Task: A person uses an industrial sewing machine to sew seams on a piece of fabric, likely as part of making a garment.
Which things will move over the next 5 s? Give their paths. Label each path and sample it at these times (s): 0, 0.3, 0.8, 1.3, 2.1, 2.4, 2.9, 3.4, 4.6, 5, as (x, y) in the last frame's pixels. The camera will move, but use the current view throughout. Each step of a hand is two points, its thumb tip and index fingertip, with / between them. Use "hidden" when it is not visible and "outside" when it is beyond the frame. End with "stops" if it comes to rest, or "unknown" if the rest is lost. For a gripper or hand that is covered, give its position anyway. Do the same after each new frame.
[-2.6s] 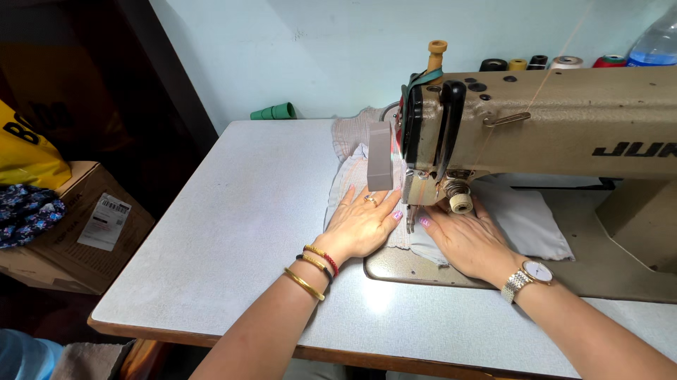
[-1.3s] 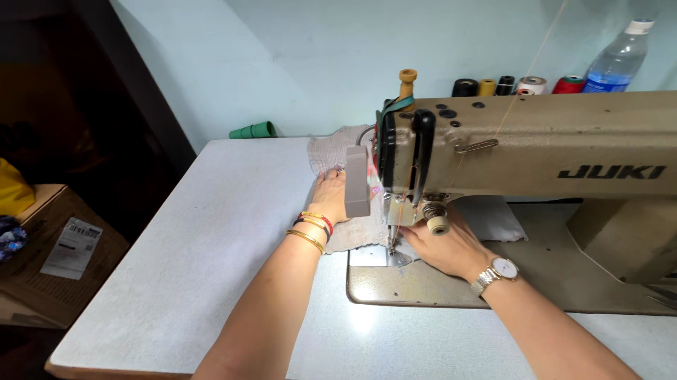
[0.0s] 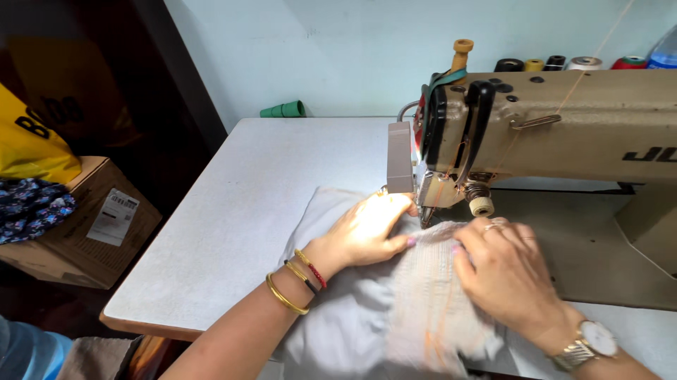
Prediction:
light gray garment with smocked band: (386, 296) (404, 307) (415, 314) (418, 320) (421, 313) (424, 306) (429, 302) (428, 308) (423, 296) (423, 285)
left hand: (408, 242)/(409, 217) (430, 267)/(417, 226) (428, 263)/(415, 226) (435, 268)/(414, 224) (435, 250)/(414, 209) (439, 246)/(414, 201) (430, 253)/(411, 213) (423, 269)/(419, 237) (417, 232)/(419, 207) (415, 218)/(422, 195)
right hand: (458, 251)/(456, 240) (446, 271)/(462, 246) (444, 277)/(442, 232) (447, 275)/(443, 232) (444, 251)/(440, 220) (436, 236)/(435, 212) (449, 249)/(445, 223) (448, 284)/(451, 242) (446, 241)/(445, 216) (443, 227)/(445, 211)

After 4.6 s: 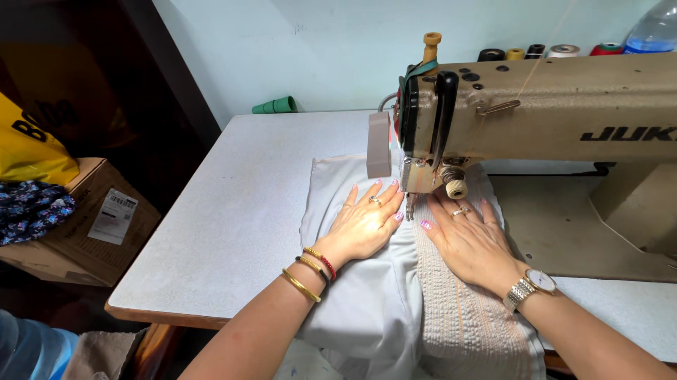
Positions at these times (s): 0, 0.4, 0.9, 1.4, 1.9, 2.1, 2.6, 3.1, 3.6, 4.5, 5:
light gray garment with smocked band: (407, 274) (408, 265) (406, 259) (408, 263) (405, 260) (406, 255) (407, 254) (409, 262) (405, 254) (391, 243) (387, 232)
left hand: (399, 215)/(403, 192) (398, 202)/(405, 181) (397, 195)/(392, 175) (398, 236)/(402, 210) (397, 225)/(405, 203) (398, 215)/(406, 195) (397, 202)/(403, 180) (405, 254)/(404, 225) (397, 242)/(401, 215) (394, 209)/(402, 191) (400, 191)/(403, 166)
right hand: (427, 222)/(427, 199) (425, 210)/(429, 196) (423, 201)/(428, 194) (427, 243)/(432, 209) (430, 228)/(430, 204) (426, 218)/(425, 197) (421, 202)/(428, 192) (435, 256)/(434, 218) (431, 244)/(433, 210) (428, 211)/(433, 203) (416, 195)/(426, 189)

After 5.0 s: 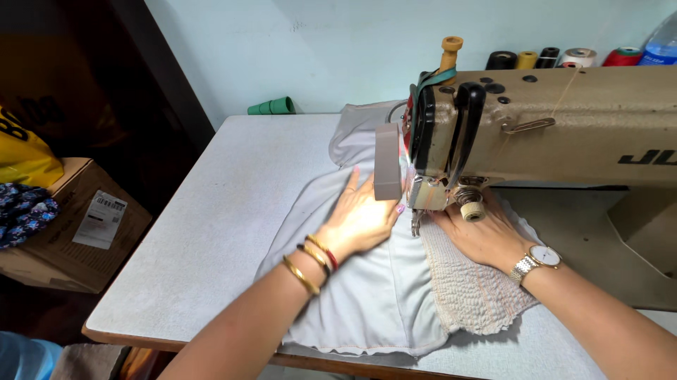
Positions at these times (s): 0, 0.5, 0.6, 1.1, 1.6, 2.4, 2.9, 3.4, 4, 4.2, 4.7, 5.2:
light gray garment with smocked band: (391, 251) (386, 239) (386, 238) (384, 235) (385, 221) (382, 203) (379, 206) (382, 202) (371, 181) (370, 178) (374, 178) (333, 235)
left hand: (406, 207)/(410, 179) (416, 270)/(409, 234) (412, 267)/(407, 234) (405, 262)/(407, 231) (404, 243)/(406, 216) (401, 213)/(406, 195) (401, 243)/(405, 217) (399, 235)/(404, 213) (400, 214)/(406, 199) (398, 206)/(404, 198) (374, 183)/(365, 165) (358, 255)/(343, 281)
right hand: (424, 211)/(434, 204) (439, 260)/(439, 223) (438, 263)/(439, 225) (438, 258)/(438, 223) (437, 239)/(438, 215) (416, 203)/(440, 222) (438, 246)/(436, 211) (440, 232)/(442, 215) (427, 207)/(440, 214) (420, 196)/(441, 219) (438, 214)/(448, 225) (389, 321)/(378, 296)

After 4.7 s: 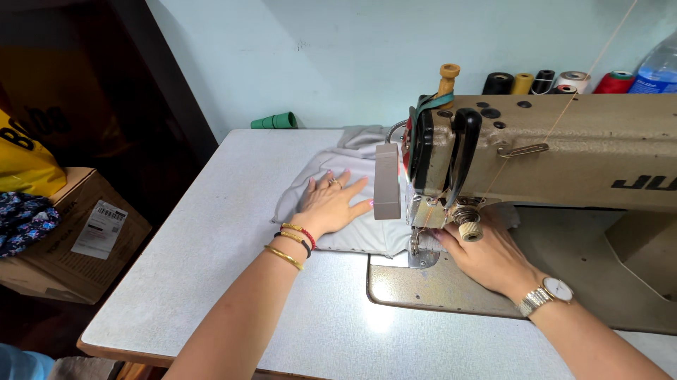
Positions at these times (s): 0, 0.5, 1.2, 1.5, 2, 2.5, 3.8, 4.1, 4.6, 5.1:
light gray garment with smocked band: (372, 195) (331, 253) (315, 308) (316, 316) (326, 316) (329, 312) (437, 325) (443, 326) (436, 331) (432, 325)
left hand: (373, 201)/(364, 182) (356, 273)/(341, 299) (374, 308)/(369, 270) (397, 340)/(369, 286) (437, 346)/(421, 270) (440, 333)/(421, 262) (417, 317)/(391, 273) (432, 301)/(404, 252) (429, 314)/(402, 252) (428, 301)/(401, 242)
right hand: (436, 233)/(446, 244) (386, 343)/(376, 317) (461, 314)/(449, 289) (411, 326)/(425, 282) (452, 318)/(435, 271) (455, 309)/(436, 265) (454, 313)/(457, 282) (436, 307)/(436, 267) (440, 307)/(437, 266) (440, 299)/(439, 257)

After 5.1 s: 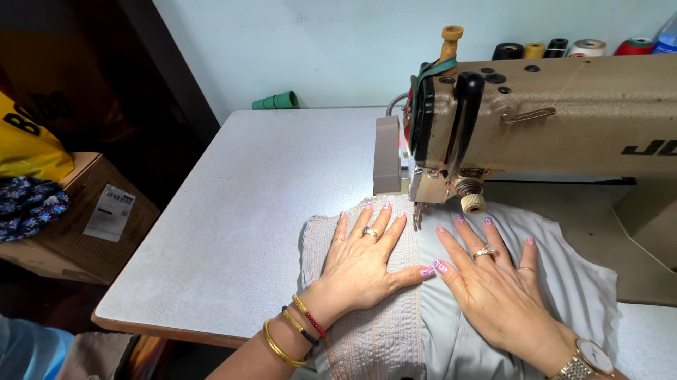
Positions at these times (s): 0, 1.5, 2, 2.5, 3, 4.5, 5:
light gray garment with smocked band: (434, 296) (433, 277) (434, 282) (433, 284) (433, 292) (431, 277) (424, 286)
left hand: (430, 272)/(403, 216) (429, 240)/(401, 200) (424, 264)/(408, 220) (427, 271)/(407, 220) (431, 261)/(407, 213) (440, 242)/(400, 192) (417, 255)/(403, 223)
right hand: (442, 271)/(441, 231) (436, 220)/(441, 205) (435, 265)/(438, 225) (439, 265)/(439, 225) (439, 249)/(438, 222) (433, 203)/(442, 197) (437, 231)/(438, 212)

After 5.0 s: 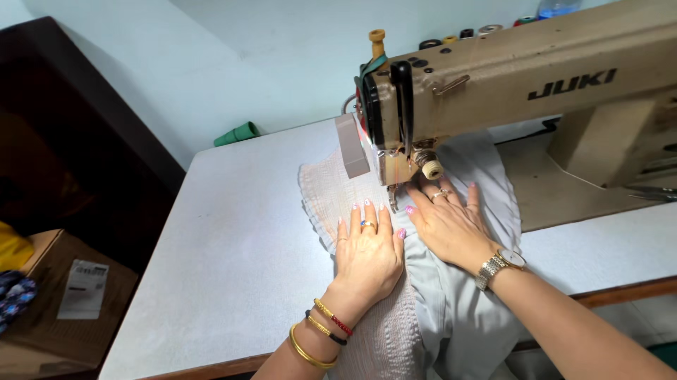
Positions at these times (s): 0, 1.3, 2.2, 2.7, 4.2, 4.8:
light gray garment with smocked band: (415, 259) (424, 257) (423, 257) (423, 253) (426, 244) (428, 244)
left hand: (402, 232)/(382, 210) (417, 239)/(389, 207) (409, 233)/(386, 205) (407, 223)/(384, 196) (406, 234)/(391, 209) (422, 245)/(389, 208)
right hand: (413, 207)/(409, 192) (428, 220)/(418, 190) (419, 218)/(410, 200) (413, 204)/(406, 190) (419, 238)/(413, 205) (427, 232)/(413, 204)

